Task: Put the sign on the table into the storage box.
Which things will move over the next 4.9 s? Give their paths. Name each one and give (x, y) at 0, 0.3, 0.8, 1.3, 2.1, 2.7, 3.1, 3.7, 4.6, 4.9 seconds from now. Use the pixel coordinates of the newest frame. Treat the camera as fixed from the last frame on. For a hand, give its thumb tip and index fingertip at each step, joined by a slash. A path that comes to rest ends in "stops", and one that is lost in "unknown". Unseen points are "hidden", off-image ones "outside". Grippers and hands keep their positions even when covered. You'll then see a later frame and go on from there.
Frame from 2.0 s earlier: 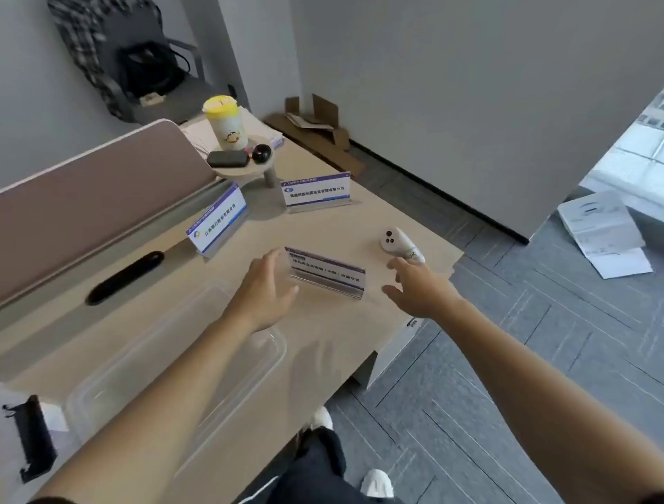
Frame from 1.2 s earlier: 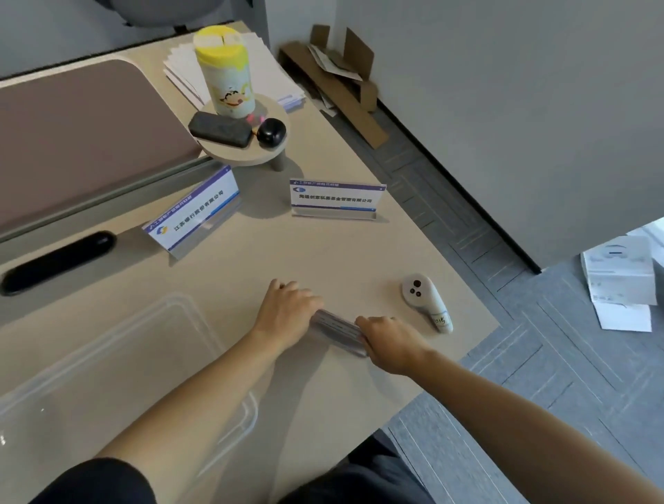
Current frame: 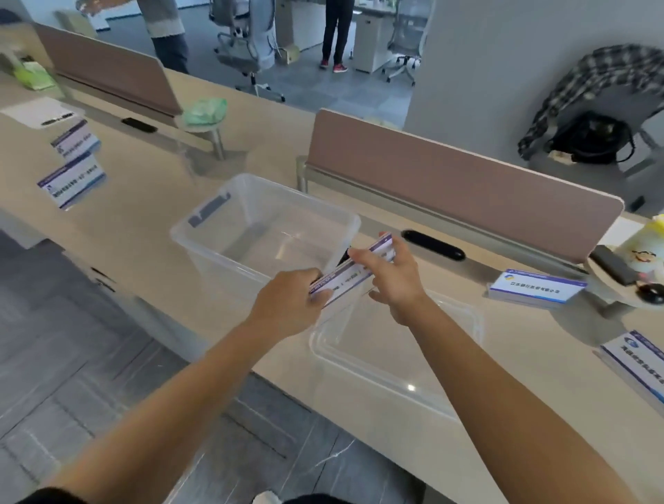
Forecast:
acrylic name sign with purple and white card: (351, 272) (274, 241) (249, 189) (236, 209) (232, 230) stops
left hand: (327, 287)/(318, 293) (246, 268)/(267, 250) (229, 203)/(236, 190) (204, 203)/(212, 197) (202, 211)/(214, 195) (203, 213)/(214, 198) (203, 213)/(215, 199) (207, 199)/(214, 197) (405, 348)/(409, 351) (498, 371)/(503, 379)
right hand: (348, 251)/(373, 234) (288, 211)/(302, 188) (257, 164)/(275, 157) (241, 181)/(254, 188) (229, 206)/(256, 210) (222, 220)/(247, 222) (220, 218)/(244, 221) (249, 206)/(248, 211) (485, 477)/(482, 474) outside

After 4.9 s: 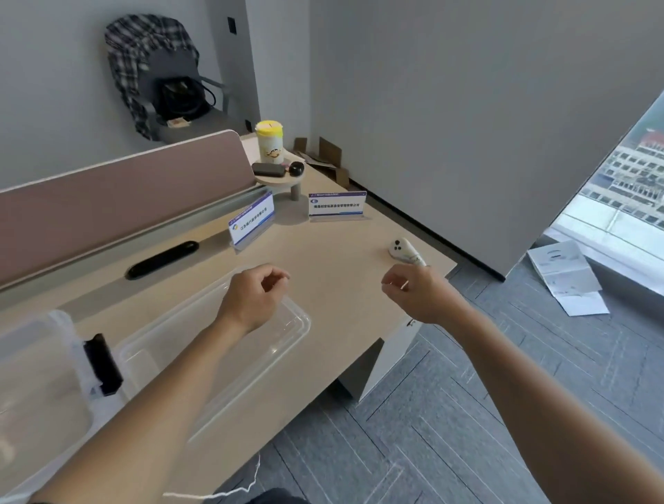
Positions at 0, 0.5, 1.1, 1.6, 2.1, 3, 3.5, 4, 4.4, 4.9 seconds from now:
acrylic name sign with purple and white card: (337, 205) (337, 205) (337, 205) (337, 203) (338, 200) (276, 217) (141, 279) outside outside outside
left hand: (284, 282)/(290, 283) (297, 225)/(300, 228) (320, 204)/(320, 206) (326, 199)/(325, 191) (325, 199)/(327, 197) (298, 241)/(270, 228) (187, 298)/(149, 295) (44, 388)/outside outside outside
right hand: (386, 285)/(385, 287) (385, 211)/(383, 216) (381, 189)/(379, 192) (352, 198)/(349, 196) (353, 186)/(348, 188) (277, 189)/(257, 167) (102, 246)/(88, 226) outside outside outside

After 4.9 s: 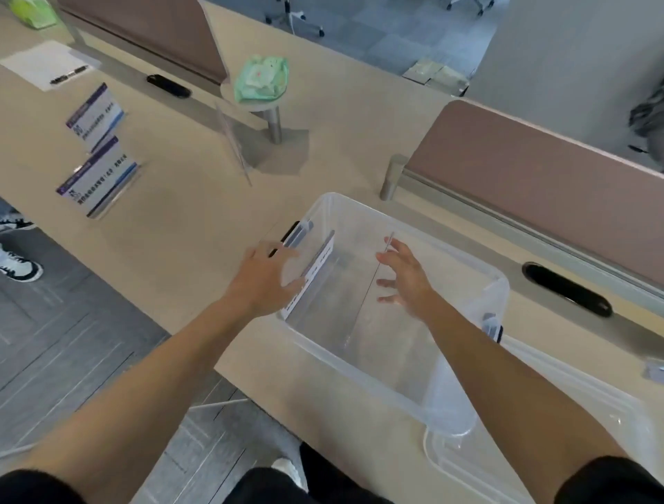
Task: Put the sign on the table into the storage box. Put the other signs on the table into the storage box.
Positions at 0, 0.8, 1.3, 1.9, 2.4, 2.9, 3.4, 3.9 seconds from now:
acrylic name sign with purple and white card: (369, 291) (348, 297) (337, 291) (329, 285) stops
left hand: (302, 280)/(296, 252) (297, 268)/(298, 238) (295, 267)/(300, 239) (294, 267)/(300, 238) (303, 266)/(306, 244) (480, 430)/(483, 426) outside outside
right hand: (375, 253)/(380, 241) (347, 272)/(368, 271) (329, 277)/(342, 287) (321, 272)/(333, 280) (351, 264)/(357, 276) outside outside outside

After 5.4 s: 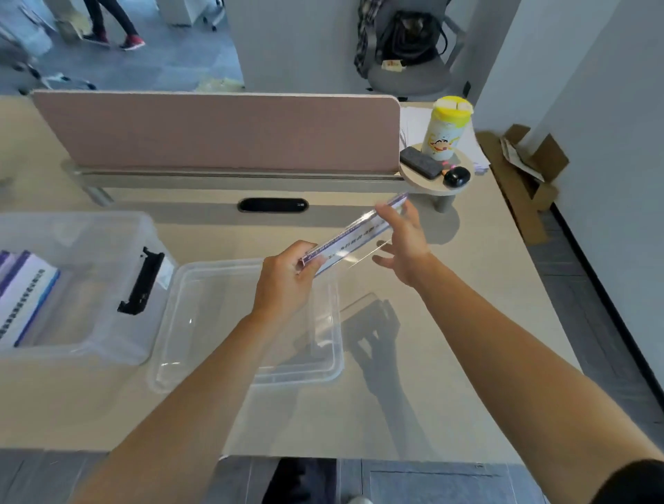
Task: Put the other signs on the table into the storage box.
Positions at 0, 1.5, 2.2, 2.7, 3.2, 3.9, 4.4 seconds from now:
acrylic name sign with orange and blue logo: (353, 236) outside (45, 299) (61, 301) (51, 300) (40, 300) (32, 300)
left hand: (320, 254)/(319, 255) outside outside outside stops
right hand: (374, 205)/(392, 201) outside (33, 286)/(41, 270) (41, 289)/(67, 271) (26, 285)/(62, 262) (19, 286)/(55, 264) (11, 288)/(50, 265)

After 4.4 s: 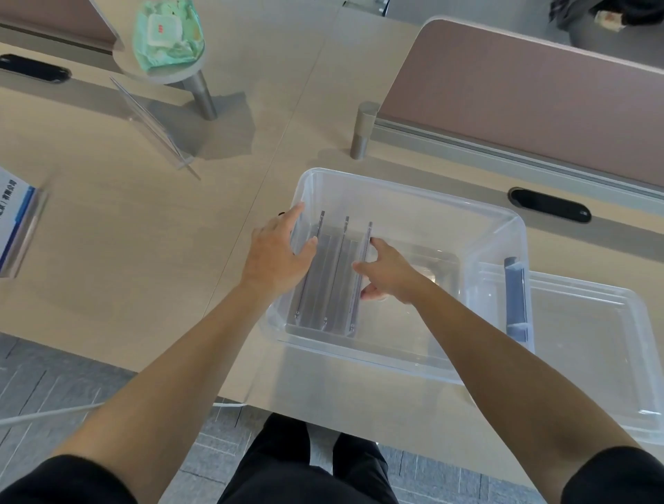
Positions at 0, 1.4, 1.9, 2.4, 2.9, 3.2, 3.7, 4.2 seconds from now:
acrylic name sign with purple and white card: (16, 216) (16, 216) (30, 224) (52, 210) (47, 149) (121, 122) (332, 99) (408, 132)
left hand: (311, 236)/(299, 203) outside outside outside outside (74, 213)/(103, 226) (319, 196)/(316, 186) (385, 244)/(355, 143)
right hand: (354, 265)/(367, 239) outside/(37, 249) outside outside outside outside (287, 10)/outside (369, 40)/outside

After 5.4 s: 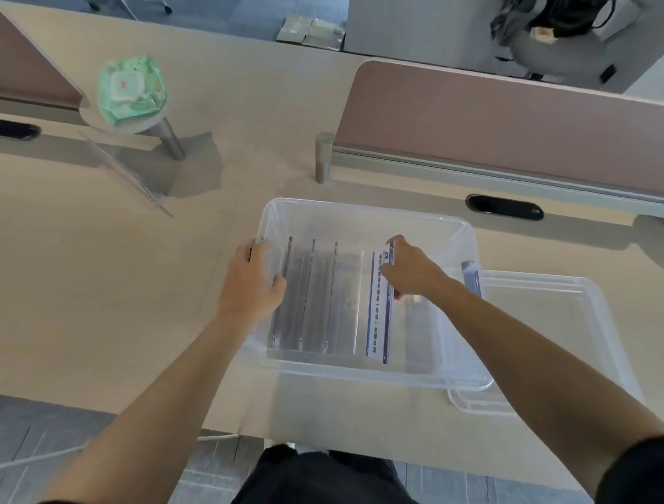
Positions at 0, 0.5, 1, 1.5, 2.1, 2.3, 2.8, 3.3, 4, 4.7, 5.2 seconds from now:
acrylic name sign with purple and white card: (380, 302) (375, 302) (375, 301) (361, 298) (355, 299) (356, 300) (354, 299) (354, 302) (354, 302) (354, 302) hidden
left hand: (275, 277)/(268, 248) (272, 276)/(266, 246) (272, 274)/(265, 246) (271, 274)/(266, 245) (271, 272)/(266, 243) (271, 272)/(266, 243) (270, 273)/(266, 244) (273, 272)/(266, 244) (121, 253)/(130, 261) (14, 172)/(14, 179) (87, 169)/(87, 132)
right hand: (388, 265)/(389, 249) (380, 269)/(383, 259) (370, 302)/(381, 276) (356, 303)/(360, 280) (353, 305)/(355, 281) (352, 304)/(355, 280) (353, 302)/(349, 283) (352, 296)/(354, 282) (184, 213)/(195, 219) (97, 162)/(116, 164) (124, 179)/(151, 175)

